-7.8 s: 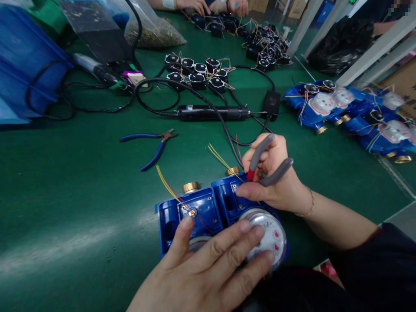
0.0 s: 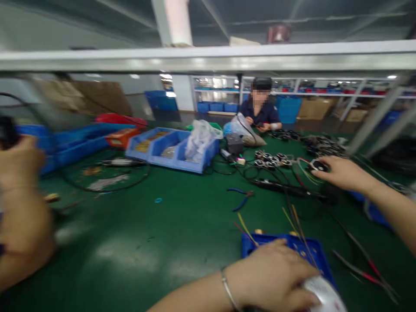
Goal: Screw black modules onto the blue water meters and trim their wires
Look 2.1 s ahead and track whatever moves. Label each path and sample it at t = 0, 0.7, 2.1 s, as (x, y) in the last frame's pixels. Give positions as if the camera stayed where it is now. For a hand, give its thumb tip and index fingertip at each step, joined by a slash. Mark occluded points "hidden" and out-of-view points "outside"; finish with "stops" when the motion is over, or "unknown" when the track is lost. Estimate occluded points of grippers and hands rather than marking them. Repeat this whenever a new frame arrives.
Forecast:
black module with wires: (318, 166) (327, 230) (320, 266)
left hand: (313, 289)/(307, 266) (348, 247)/(354, 219) (315, 296)/(325, 275)
right hand: (308, 155)/(309, 155) (357, 247)/(360, 239) (321, 261)/(310, 234)

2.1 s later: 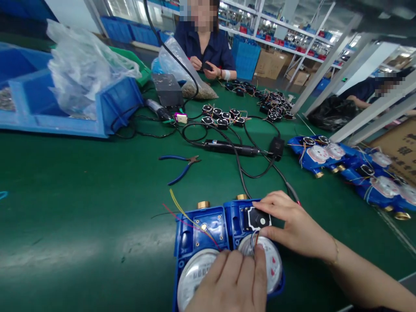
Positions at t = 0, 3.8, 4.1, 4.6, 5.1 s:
black module with wires: (257, 218) (249, 220) stops
black module with wires: hidden (233, 133) (232, 134) (239, 135) (216, 212)
right hand: (260, 231)/(252, 206) (234, 132)/(239, 130) (232, 132)/(237, 130) (239, 144)/(239, 118) (221, 227)/(208, 198)

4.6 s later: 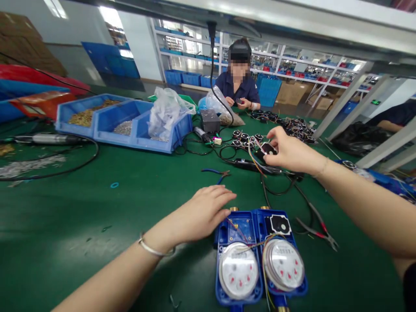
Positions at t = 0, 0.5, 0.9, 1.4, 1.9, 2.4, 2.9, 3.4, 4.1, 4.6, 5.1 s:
black module with wires: (267, 153) (252, 204) (247, 209) (234, 218) (235, 232) (234, 233) (233, 232) (233, 234) (241, 223) stops
black electric screwdriver: (252, 166) (252, 166) (252, 166) (252, 166) (252, 166) (252, 166) (252, 166) (252, 166) (252, 166) (252, 166) (338, 104)
left hand: (229, 214)/(237, 201) (230, 219)/(225, 216) (226, 232)/(229, 210) (226, 255)/(222, 275) (226, 281)/outside (220, 278)/outside (217, 274)/(212, 308) (218, 266)/(207, 299) (205, 245)/(206, 233) unknown
right hand: (267, 159)/(268, 141) (255, 215)/(248, 193) (252, 219)/(242, 200) (241, 227)/(227, 210) (243, 243)/(232, 232) (245, 242)/(231, 231) (244, 241)/(233, 230) (250, 242)/(230, 229) (255, 187)/(250, 179) (245, 159)/(246, 152) (317, 113)/(323, 101)

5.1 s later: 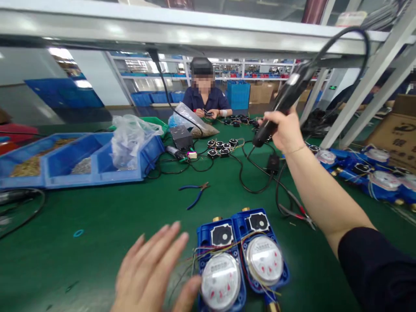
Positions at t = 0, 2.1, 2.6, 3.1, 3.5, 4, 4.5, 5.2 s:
black electric screwdriver: (283, 104) (272, 191) (265, 190) (258, 188) (257, 189) (296, 183) (342, 176) (337, 166)
right hand: (265, 116)/(268, 105) (249, 185)/(252, 173) unknown

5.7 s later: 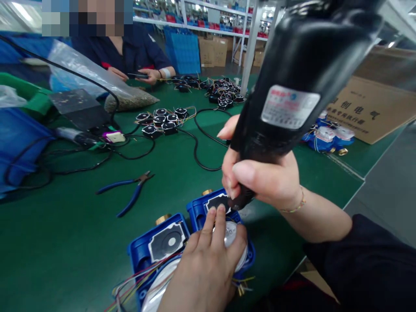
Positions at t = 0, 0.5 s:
black electric screwdriver: (286, 104) (262, 102)
left hand: (231, 262)/(242, 228) (218, 274)/(239, 227)
right hand: (231, 171)/(224, 138) (221, 190)/(214, 138)

